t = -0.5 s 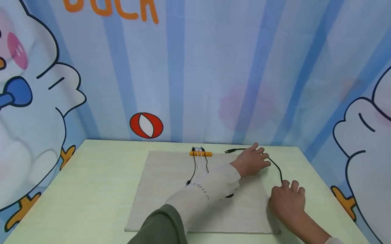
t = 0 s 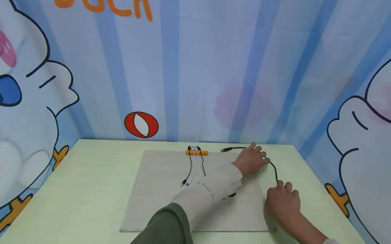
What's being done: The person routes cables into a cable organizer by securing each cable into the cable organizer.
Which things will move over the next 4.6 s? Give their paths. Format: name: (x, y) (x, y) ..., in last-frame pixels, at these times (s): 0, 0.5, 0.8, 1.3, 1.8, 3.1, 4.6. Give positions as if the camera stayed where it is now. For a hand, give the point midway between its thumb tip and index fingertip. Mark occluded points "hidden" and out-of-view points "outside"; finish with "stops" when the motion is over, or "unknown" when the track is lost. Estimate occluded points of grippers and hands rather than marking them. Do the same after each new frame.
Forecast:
black USB cable: (271, 163) (265, 167) (261, 167) (257, 163) (259, 162) (248, 152) (239, 143)
left hand: (257, 159) (254, 160) (252, 159) (244, 153) (249, 154) (236, 141) (224, 126)
right hand: (266, 193) (266, 193) (268, 192) (269, 190) (269, 183) (261, 189) (247, 179)

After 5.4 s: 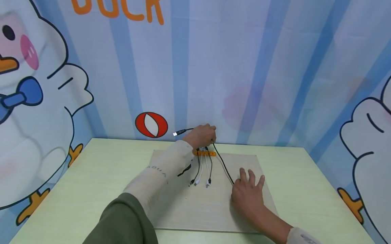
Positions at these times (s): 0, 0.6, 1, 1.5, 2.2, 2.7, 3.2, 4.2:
black USB cable: (218, 153) (214, 157) stops
right hand: (236, 185) (231, 186) (229, 187) (225, 188) (222, 187) (222, 187) (221, 187) (216, 186)

